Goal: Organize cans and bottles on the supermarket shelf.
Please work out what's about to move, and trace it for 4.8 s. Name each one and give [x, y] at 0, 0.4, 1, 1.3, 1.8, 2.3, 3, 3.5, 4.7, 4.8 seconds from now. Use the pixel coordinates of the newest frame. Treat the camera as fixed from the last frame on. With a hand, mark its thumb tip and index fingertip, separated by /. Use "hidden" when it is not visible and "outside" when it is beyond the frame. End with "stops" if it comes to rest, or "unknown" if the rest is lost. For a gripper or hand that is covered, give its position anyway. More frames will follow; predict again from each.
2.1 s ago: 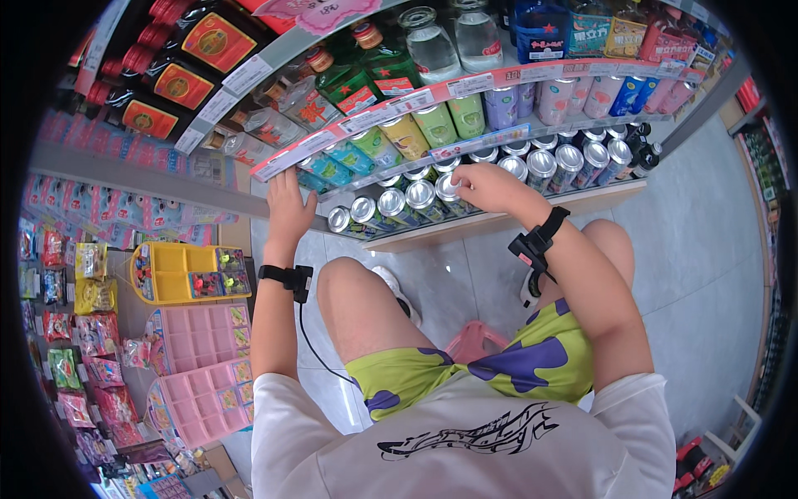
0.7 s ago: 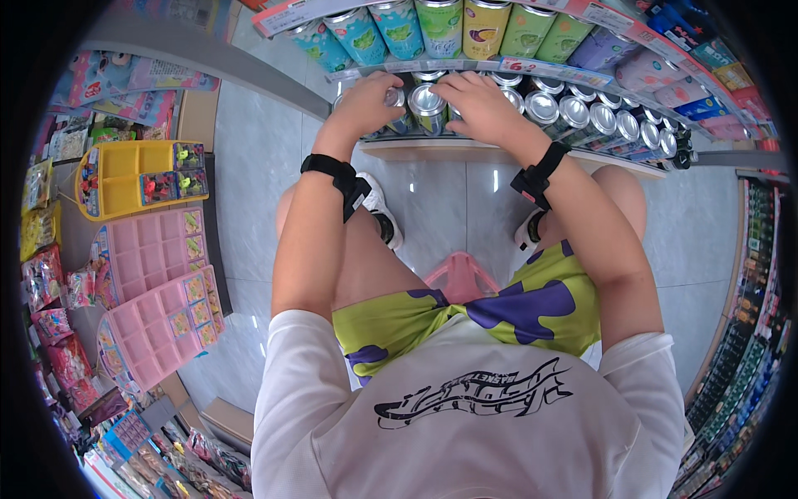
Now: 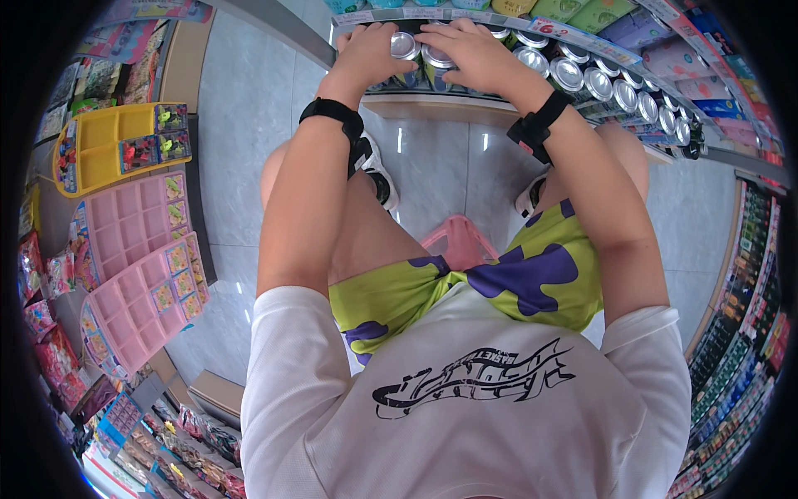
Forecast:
left hand: [414, 65]/[397, 26] [409, 66]/[399, 26] [405, 65]/[397, 28] [406, 66]/[404, 26] [416, 67]/[413, 27] [411, 68]/[412, 29] [408, 69]/[406, 29] [364, 63]/[372, 32] [397, 65]/[398, 26] [399, 64]/[398, 24]
right hand: [446, 69]/[427, 36] [445, 67]/[426, 34] [446, 66]/[425, 36] [447, 67]/[431, 34] [445, 65]/[432, 34] [448, 64]/[433, 33] [459, 62]/[430, 38] [451, 63]/[432, 32] [486, 72]/[482, 42] [490, 71]/[483, 41]

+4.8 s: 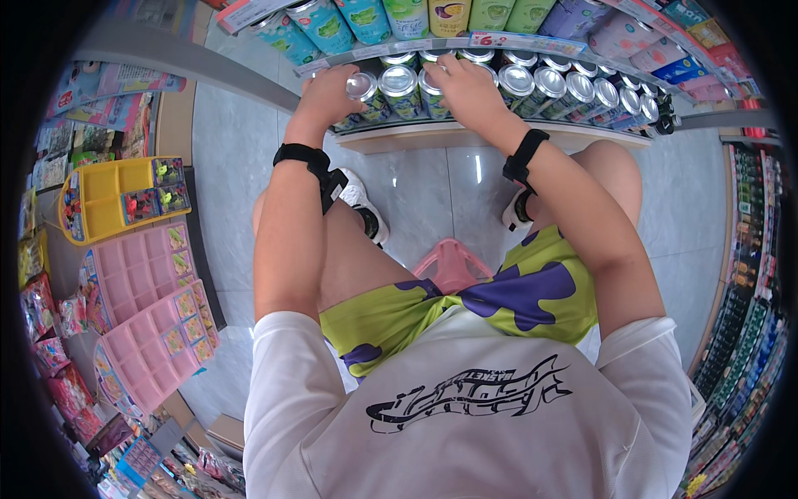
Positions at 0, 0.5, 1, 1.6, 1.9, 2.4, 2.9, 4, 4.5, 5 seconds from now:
left hand: [362, 104]/[356, 66] [361, 106]/[352, 67] [362, 106]/[354, 65] [359, 105]/[351, 67] [360, 102]/[351, 66] [374, 79]/[373, 60] [437, 76]/[436, 60] [396, 69]/[395, 56] [392, 76]/[389, 65] [396, 77]/[395, 66]
right hand: [445, 94]/[432, 67] [481, 96]/[473, 59] [490, 95]/[481, 61] [508, 93]/[513, 63] [512, 96]/[509, 71] [549, 91]/[551, 69] [532, 92]/[537, 62] [531, 90]/[539, 77] [536, 92]/[535, 70] [530, 91]/[535, 72]

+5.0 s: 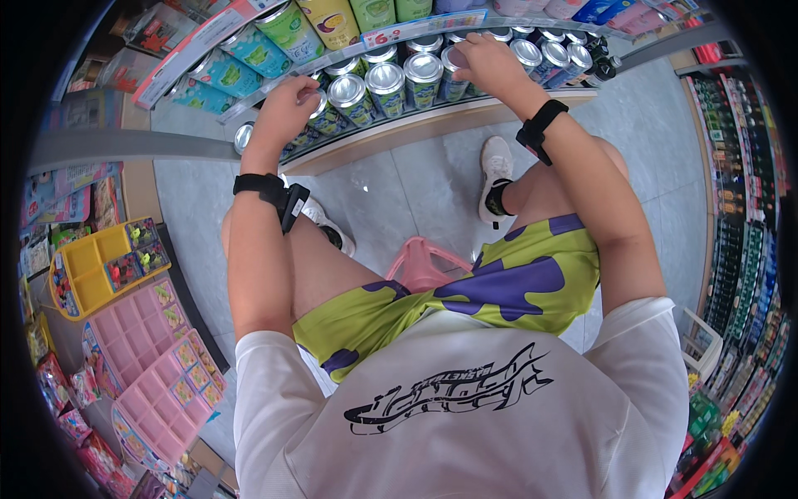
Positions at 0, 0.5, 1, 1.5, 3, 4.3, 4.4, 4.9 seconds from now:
right hand: [459, 72]/[461, 51] [487, 70]/[503, 47] [501, 72]/[498, 47] [493, 69]/[493, 46] [534, 66]/[524, 37] [562, 69]/[550, 47] [560, 61]/[552, 39] [587, 67]/[584, 50]

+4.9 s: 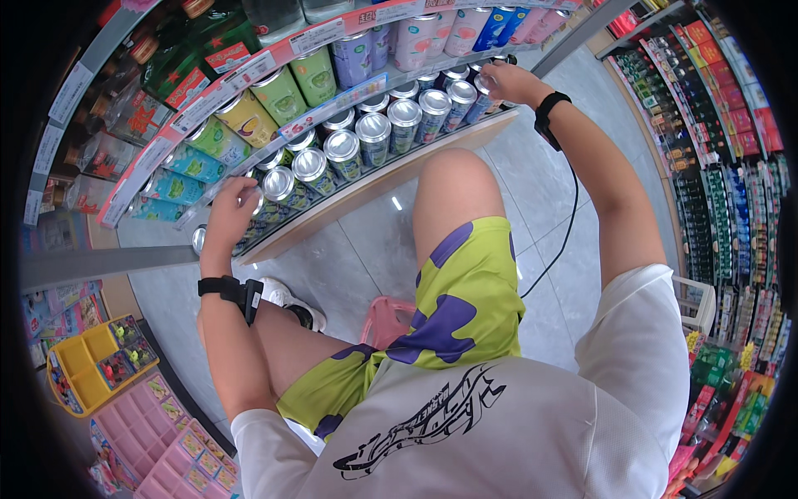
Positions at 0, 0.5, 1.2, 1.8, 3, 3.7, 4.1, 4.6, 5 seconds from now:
left hand: [257, 195]/[254, 183] [258, 195]/[255, 183] [258, 196]/[257, 184] [261, 192]/[258, 180] [245, 202]/[240, 188] [241, 206]/[235, 192] [241, 206]/[235, 192] [238, 209]/[232, 196] [244, 204]/[238, 192]
right hand: [494, 93]/[487, 76] [484, 86]/[489, 74] [507, 80]/[512, 63] [467, 51]/[472, 47] [246, 11]/outside [159, 93]/[130, 53] [152, 99]/[141, 61] [192, 50]/[180, 16] [198, 50]/[201, 4]

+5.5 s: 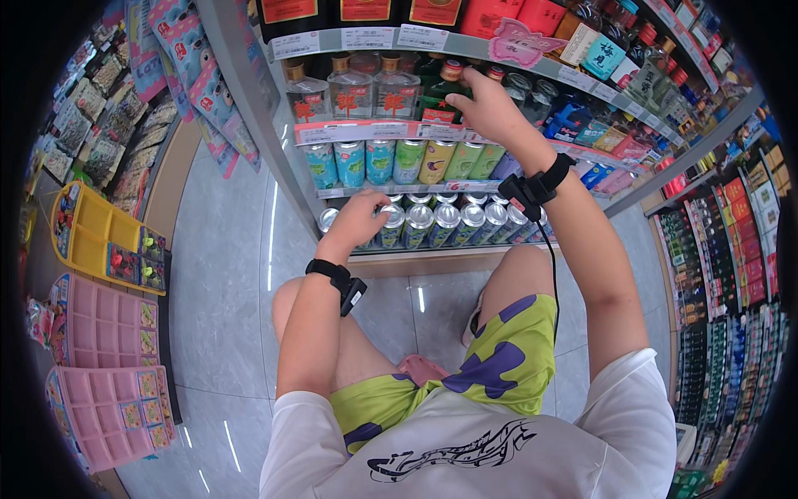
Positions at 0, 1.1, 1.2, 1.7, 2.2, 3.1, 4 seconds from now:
clear glass liquor bottle: [539, 102] [539, 102] [539, 102] [537, 106] [536, 111] [554, 119] [434, 205]
left hand: [389, 213]/[387, 201] [396, 213]/[395, 202] [394, 214]/[393, 203] [395, 215]/[394, 202] [395, 214]/[394, 205] [400, 216]/[400, 206] [450, 212]/[441, 188]
right hand: [448, 97]/[455, 84] [483, 82]/[492, 69] [485, 84]/[492, 72] [505, 89]/[518, 73] [527, 98]/[540, 77] [555, 120]/[577, 96] [500, 97]/[527, 75]

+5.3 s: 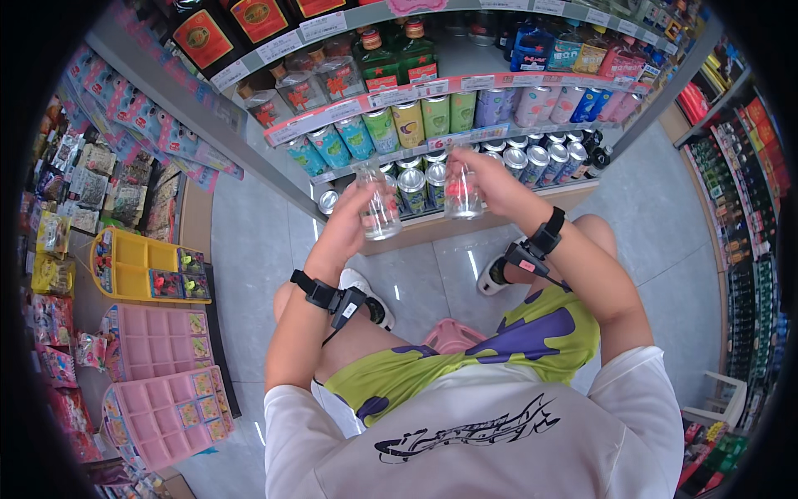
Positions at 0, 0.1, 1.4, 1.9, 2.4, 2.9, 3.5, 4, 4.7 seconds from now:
clear glass liquor bottle: [378, 205] [381, 209] [409, 289] [405, 295] [408, 286] [414, 259] hidden hidden hidden
clear glass liquor bottle: [463, 186] [455, 197] [467, 281] [467, 284] hidden hidden [469, 273] stops
left hand: [370, 180]/[386, 179] [384, 191]/[390, 185] [408, 291]/[410, 279] [404, 298]/[407, 285] [404, 298]/[410, 280] [423, 239]/[424, 239] [379, 189]/[381, 187] [409, 177]/[411, 177] unknown
right hand: [453, 148]/[447, 163] [445, 162]/[448, 172] [465, 276]/[466, 272] [465, 281]/[465, 278] [465, 276]/[465, 277] [445, 260]/[447, 247] [360, 289]/[355, 294] [395, 246]/[403, 258] [410, 17]/[406, 4]

